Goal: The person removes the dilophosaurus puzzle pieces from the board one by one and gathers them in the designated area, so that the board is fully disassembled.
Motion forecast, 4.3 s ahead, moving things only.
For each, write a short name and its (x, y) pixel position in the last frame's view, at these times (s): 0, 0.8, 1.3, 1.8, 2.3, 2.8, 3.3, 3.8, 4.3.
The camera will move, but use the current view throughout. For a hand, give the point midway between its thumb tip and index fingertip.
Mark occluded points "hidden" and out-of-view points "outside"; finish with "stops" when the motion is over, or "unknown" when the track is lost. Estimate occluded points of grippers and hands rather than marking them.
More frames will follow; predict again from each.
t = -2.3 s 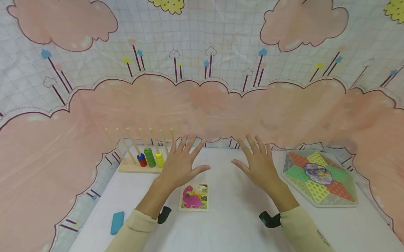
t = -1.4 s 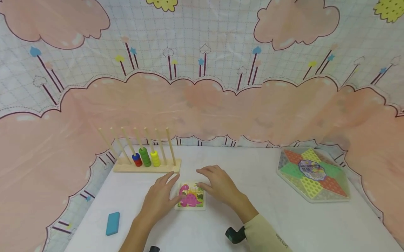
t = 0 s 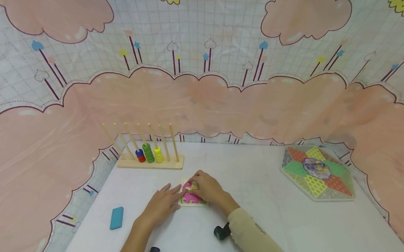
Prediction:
pink dinosaur head puzzle piece: (187, 185) (187, 185) (187, 185) (187, 187) (187, 188) (187, 187) (187, 187) (188, 187) (195, 178)
left hand: (179, 200) (179, 204) (179, 204) (179, 205) (182, 211) unknown
right hand: (184, 188) (185, 188) (185, 187) (185, 186) (186, 186) (186, 186) (184, 185) (185, 185) (190, 175)

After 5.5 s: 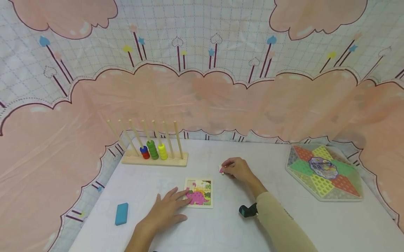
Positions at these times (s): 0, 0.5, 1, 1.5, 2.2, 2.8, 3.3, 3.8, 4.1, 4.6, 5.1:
right hand: (218, 168) (217, 169) (217, 170) (217, 170) (206, 172) (194, 183) stops

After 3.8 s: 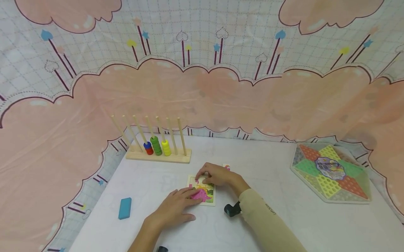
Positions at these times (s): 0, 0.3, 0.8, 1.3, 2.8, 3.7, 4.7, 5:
cream puzzle piece with pink spot: (201, 180) (201, 180) (201, 180) (201, 180) (219, 162) (238, 165) stops
right hand: (195, 181) (195, 182) (195, 182) (194, 182) (215, 159) (235, 165) stops

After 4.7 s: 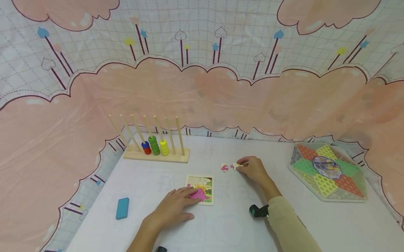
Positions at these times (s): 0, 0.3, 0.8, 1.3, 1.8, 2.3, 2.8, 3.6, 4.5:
right hand: (233, 166) (233, 166) (233, 166) (233, 166) (233, 167) (233, 167) (228, 165) (203, 182) (201, 185)

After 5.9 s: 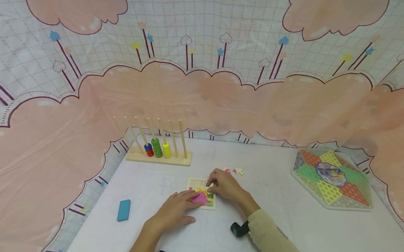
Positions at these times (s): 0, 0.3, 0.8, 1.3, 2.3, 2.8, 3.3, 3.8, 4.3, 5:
puzzle piece with green tree: (211, 185) (211, 185) (211, 184) (215, 175) (256, 170) (254, 172) stops
right hand: (203, 189) (202, 188) (202, 187) (209, 175) (251, 169) (250, 171) stops

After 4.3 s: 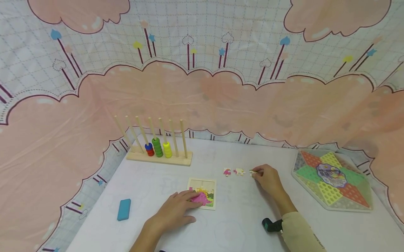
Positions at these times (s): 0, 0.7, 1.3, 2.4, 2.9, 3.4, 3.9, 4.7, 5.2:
pink and green puzzle piece: (192, 189) (192, 189) (192, 189) (192, 189) (192, 189) (193, 191) (193, 190) (194, 189) (199, 180)
right hand: (249, 173) (249, 174) (248, 172) (195, 188) (193, 190) (193, 190) (192, 190) (191, 189) (196, 181)

